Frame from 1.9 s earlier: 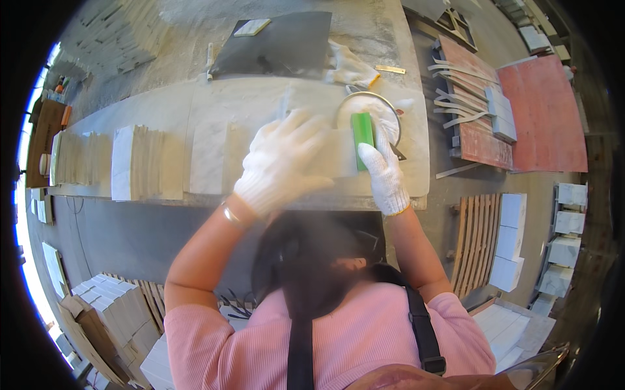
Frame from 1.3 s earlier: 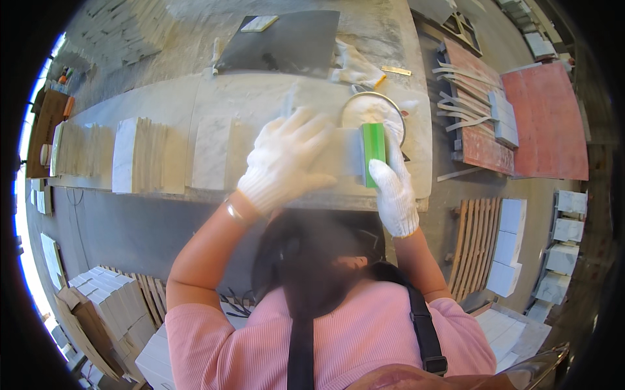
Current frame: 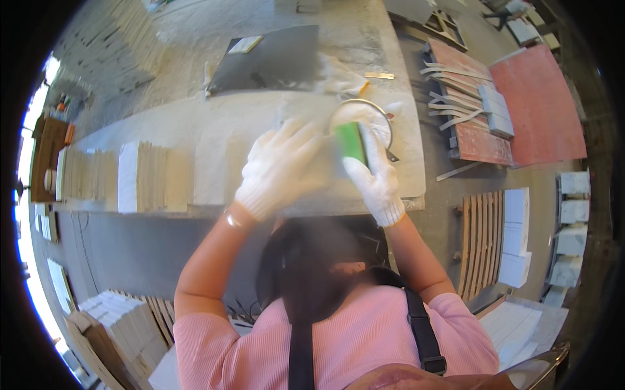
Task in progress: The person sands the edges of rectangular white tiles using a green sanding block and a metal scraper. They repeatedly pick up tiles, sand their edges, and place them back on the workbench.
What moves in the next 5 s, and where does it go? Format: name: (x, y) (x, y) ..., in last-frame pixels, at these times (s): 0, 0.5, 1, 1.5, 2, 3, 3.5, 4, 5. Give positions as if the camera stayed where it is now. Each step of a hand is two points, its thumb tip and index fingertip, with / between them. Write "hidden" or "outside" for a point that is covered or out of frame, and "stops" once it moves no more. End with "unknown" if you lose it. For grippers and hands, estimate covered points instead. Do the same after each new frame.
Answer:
green sanding block: (351, 144) (363, 137) (377, 145) (404, 152) (370, 175) (346, 183) (426, 162) (410, 171) (412, 169)
white marble tile: (317, 161) (314, 147) (313, 153) (297, 167) (303, 164) (299, 164) (309, 164) (302, 161) (299, 159)
left hand: (318, 188)/(316, 140) (315, 188)/(312, 135) (313, 179)/(316, 128) (316, 211)/(312, 165) (305, 200)/(294, 137) (303, 201)/(300, 137) (295, 179)/(293, 134) (286, 163)/(280, 137) (280, 171)/(277, 152)
right hand: (347, 161)/(357, 127) (337, 158)/(357, 121) (353, 151)/(365, 120) (404, 155)/(393, 126) (381, 172)/(357, 142) (347, 192)/(348, 146) (418, 169)/(431, 142) (398, 180)/(407, 156) (350, 175)/(344, 144)

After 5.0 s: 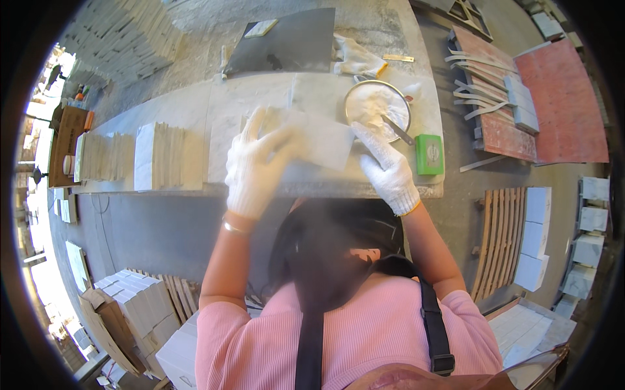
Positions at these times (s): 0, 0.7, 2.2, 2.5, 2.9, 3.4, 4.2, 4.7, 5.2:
white marble tile: (312, 138) (317, 142) (319, 142) (318, 143) (318, 143) (315, 141) (310, 137) (321, 168) (283, 145)
left hand: (292, 149)/(290, 131) (317, 173)/(312, 126) (325, 171)/(328, 123) (326, 171)/(331, 124) (327, 171)/(331, 125) (303, 167)/(303, 112) (251, 126)/(275, 126) (285, 177)/(309, 170) (255, 169)/(279, 154)
right hand: (365, 156)/(359, 124) (376, 77)/(374, 73) (353, 122)/(357, 112) (350, 129)/(357, 123) (360, 125)/(365, 120) (380, 134)/(381, 130) (357, 143)/(360, 120) (337, 135)/(339, 105) (317, 232)/(309, 205)

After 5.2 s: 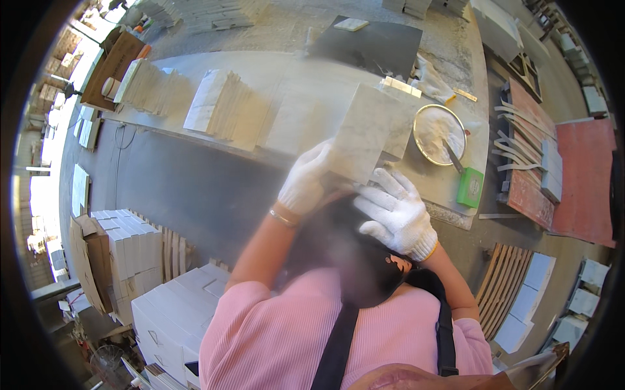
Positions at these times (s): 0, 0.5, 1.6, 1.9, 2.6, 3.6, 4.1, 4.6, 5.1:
white marble tile: (362, 134) (285, 118) stops
white marble tile: (400, 117) (400, 117) (400, 117) (395, 119) (243, 66) (199, 100) stops
left hand: (328, 146)/(349, 142) (266, 127)/(277, 123) (364, 120)/(344, 73) (411, 135)/(408, 83) (267, 92)/(244, 42) (220, 98)/(217, 68) (282, 91)/(278, 60) (403, 137)/(417, 115) (344, 179)/(352, 158)
right hand: (363, 225)/(363, 198) (408, 200)/(407, 186) (408, 188)/(409, 175) (420, 193)/(420, 183) (422, 195)/(421, 183) (411, 198)/(410, 188) (407, 193)/(408, 176) (416, 200)/(418, 182) (405, 191)/(408, 170)

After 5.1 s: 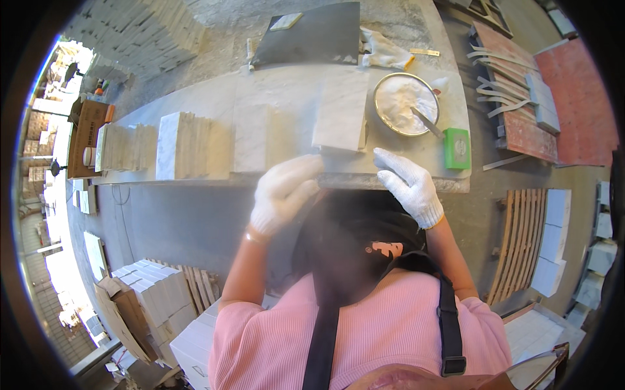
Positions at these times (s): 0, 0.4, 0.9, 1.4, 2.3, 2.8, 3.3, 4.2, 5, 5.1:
white marble tile: (342, 112) (340, 110) (348, 119) (353, 119) (369, 178) (368, 187) (369, 189) (383, 186) (386, 179) (385, 178)
left hand: (314, 183)/(316, 159) (310, 157)/(307, 136) (337, 180)/(334, 157) (352, 172)/(358, 156) (311, 154)/(335, 150) (340, 188)/(333, 167) (322, 161)/(335, 174) (347, 188)/(352, 162) (344, 208)/(348, 148) (343, 208)/(348, 148)
right hand: (383, 175)/(381, 152) (370, 165)/(370, 134) (388, 159)/(382, 133) (381, 133)/(376, 122) (420, 177)/(400, 157) (416, 170)/(398, 161) (412, 173)/(396, 166) (429, 164)/(412, 153) (433, 170)/(419, 151) (431, 171)/(419, 151)

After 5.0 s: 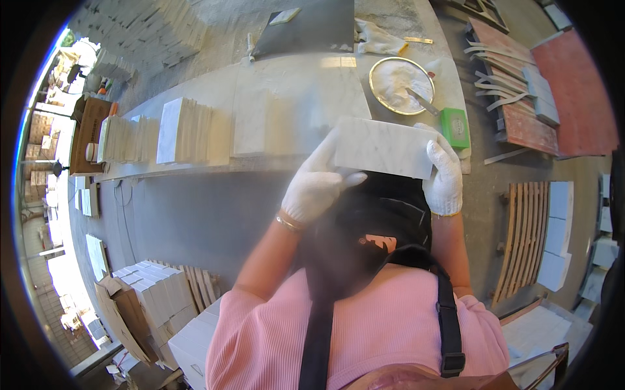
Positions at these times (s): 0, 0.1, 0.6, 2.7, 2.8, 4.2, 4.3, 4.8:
white marble tile: (384, 148) (384, 147) (380, 149) (384, 154) (384, 154) (423, 169) (423, 169) (419, 155)
left hand: (343, 180)/(346, 125) (342, 180)/(346, 125) (336, 173)/(340, 126) (351, 170)/(359, 148) (351, 170)/(359, 147) (365, 116)/(364, 94) (361, 115)/(363, 95) (359, 112)/(361, 91)
right hand: (431, 143)/(416, 127) (429, 145)/(416, 127) (420, 155)/(411, 128) (424, 146)/(413, 134) (424, 146)/(413, 134) (465, 171)/(453, 152) (466, 173)/(453, 155) (463, 158)/(451, 140)

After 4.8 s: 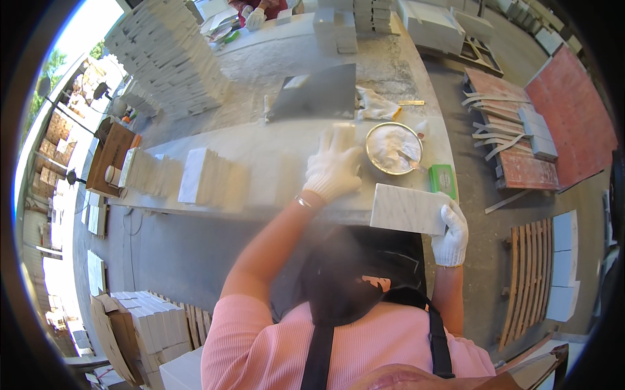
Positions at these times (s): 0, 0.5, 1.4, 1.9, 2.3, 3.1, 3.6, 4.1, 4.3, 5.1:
white marble tile: (408, 209) (400, 206) (397, 202) (397, 196) stops
left hand: (357, 173)/(359, 154) (387, 187)/(384, 158) (393, 192)/(391, 194) (393, 189)/(389, 187) (392, 186)/(388, 188) stops
right hand: (447, 208)/(437, 194) (434, 192)/(422, 182) (419, 168)/(424, 158) (421, 158)/(419, 153) (418, 154)/(414, 152) (428, 158)/(422, 152) (425, 154)/(422, 150) (422, 157)/(415, 153) (427, 158)/(420, 152) (428, 163)/(422, 160)

